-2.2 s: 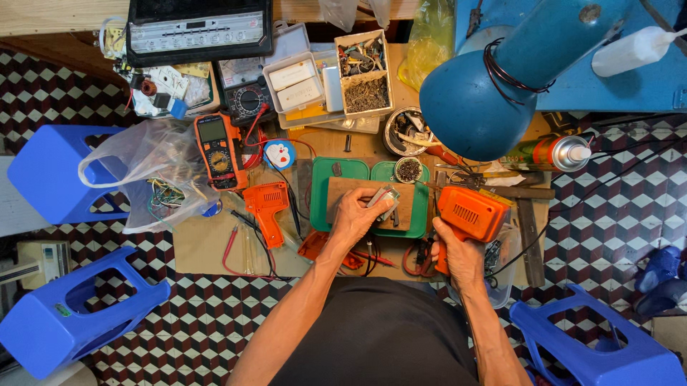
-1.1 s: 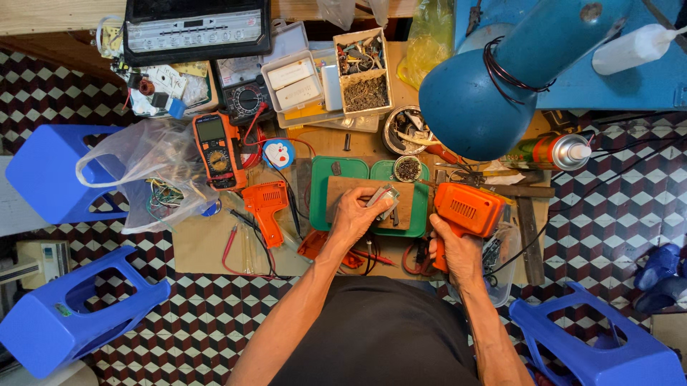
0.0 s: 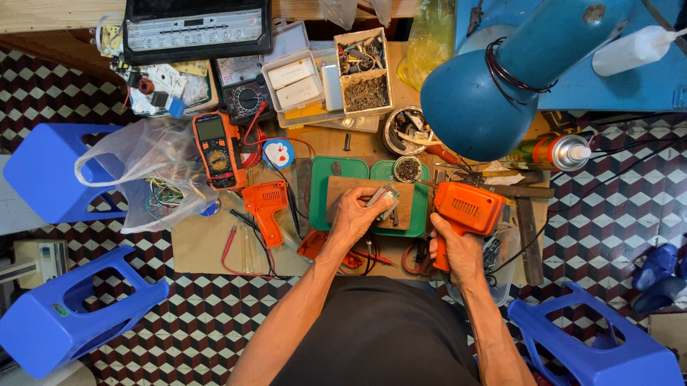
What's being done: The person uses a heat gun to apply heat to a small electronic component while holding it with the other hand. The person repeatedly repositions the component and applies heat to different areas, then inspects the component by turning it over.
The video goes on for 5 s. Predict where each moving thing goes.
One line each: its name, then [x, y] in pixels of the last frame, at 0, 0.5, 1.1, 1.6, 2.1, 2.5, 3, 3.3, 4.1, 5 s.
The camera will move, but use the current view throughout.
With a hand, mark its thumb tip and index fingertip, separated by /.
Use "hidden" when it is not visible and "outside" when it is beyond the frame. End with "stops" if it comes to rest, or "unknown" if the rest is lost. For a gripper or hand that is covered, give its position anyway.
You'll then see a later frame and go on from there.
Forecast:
orange soldering gun: [467, 210] [470, 213] [468, 209] [470, 210] [473, 211] [472, 210] [470, 232] stops
right hand: [435, 218]/[435, 220] [437, 219]/[437, 223] [436, 217]/[436, 220] [439, 218]/[438, 220] [441, 218]/[441, 216] [441, 216]/[438, 218] [435, 240]/[435, 237] [432, 240]/[432, 238] stops

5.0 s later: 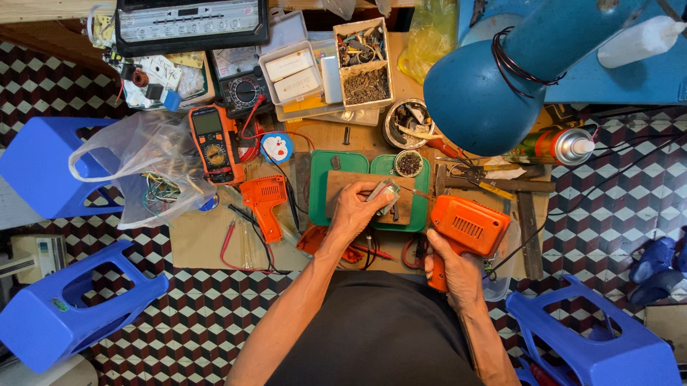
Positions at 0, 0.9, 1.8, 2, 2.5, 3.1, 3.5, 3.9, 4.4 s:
orange soldering gun: [468, 227] [467, 228] [468, 229] [468, 229] [468, 228] [468, 228] [470, 228] [478, 221] [469, 206]
right hand: [431, 236]/[431, 238] [429, 236]/[430, 238] [430, 237]/[430, 237] [431, 238]/[431, 237] [431, 236]/[431, 236] [431, 236]/[431, 237] [432, 235]/[433, 234] [440, 225]/[437, 226] [435, 213]/[436, 214]

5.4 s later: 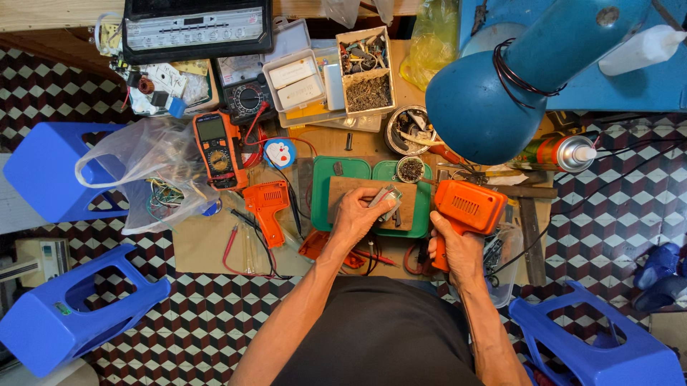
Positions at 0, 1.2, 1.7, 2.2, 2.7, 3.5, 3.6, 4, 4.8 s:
orange soldering gun: [467, 209] [466, 206] [467, 206] [477, 220] [476, 238] [470, 211] stops
right hand: [434, 215]/[435, 219] [433, 212]/[434, 218] [433, 214]/[435, 217] [442, 226]/[438, 232] [440, 246]/[438, 242] [436, 217]/[437, 220] [433, 215]/[434, 219] [431, 215]/[433, 218] [436, 215]/[436, 213]

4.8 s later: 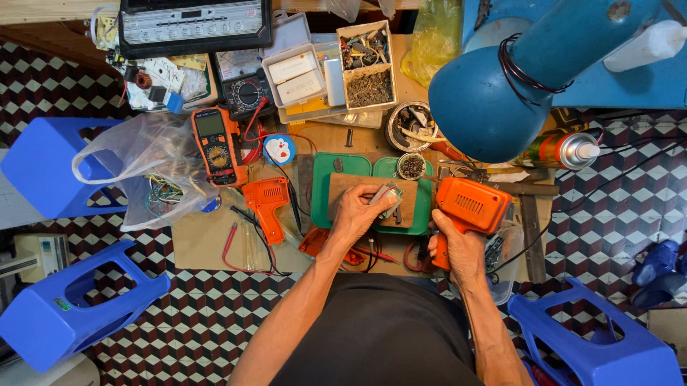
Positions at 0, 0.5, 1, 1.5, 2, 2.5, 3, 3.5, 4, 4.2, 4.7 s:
orange soldering gun: [470, 207] [470, 206] [469, 207] [473, 208] [472, 208] [472, 207] [472, 207] [475, 209] [487, 222] [481, 234] [475, 233]
right hand: [438, 214]/[438, 212] [437, 213]/[438, 214] [436, 216]/[436, 215] [439, 216]/[440, 218] [439, 215]/[440, 215] [439, 214]/[440, 216] [437, 214]/[438, 216] [440, 214]/[441, 217] [449, 226]/[449, 225] [442, 241]/[444, 237] [437, 241]/[436, 241]

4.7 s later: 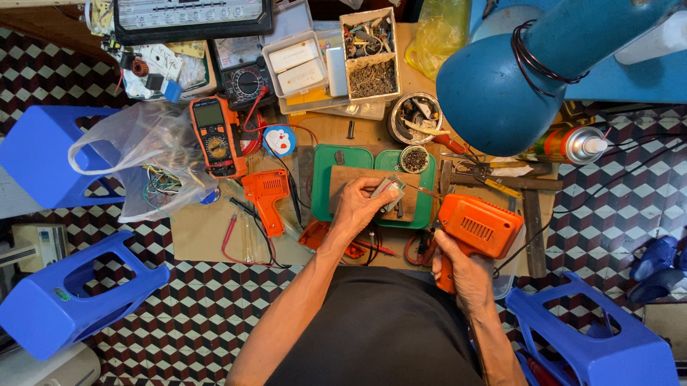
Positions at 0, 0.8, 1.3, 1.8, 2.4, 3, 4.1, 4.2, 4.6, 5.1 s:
orange soldering gun: [478, 228] [475, 226] [475, 226] [474, 226] [481, 227] [519, 269] [521, 254] [525, 258] [571, 278] [571, 278]
small metal electronic component: [390, 191] [389, 191] [388, 191] [388, 191] [388, 192] [389, 190] [391, 179] [391, 182] [395, 175] [366, 162]
left hand: [394, 194]/[382, 182] [394, 195]/[383, 183] [394, 194]/[381, 182] [393, 194]/[382, 182] [394, 195]/[382, 184] [393, 193]/[381, 182] [391, 185]/[382, 175] [393, 182]/[383, 174] [396, 178]/[389, 170] [367, 161]/[360, 156]
right hand: [439, 236]/[438, 236] [437, 234]/[438, 233] [438, 234]/[438, 236] [437, 234]/[437, 235] [442, 234]/[436, 239] [496, 281]/[542, 275] [511, 269]/[544, 252] [514, 268]/[547, 253] [507, 255]/[543, 241] [413, 224]/[430, 193]

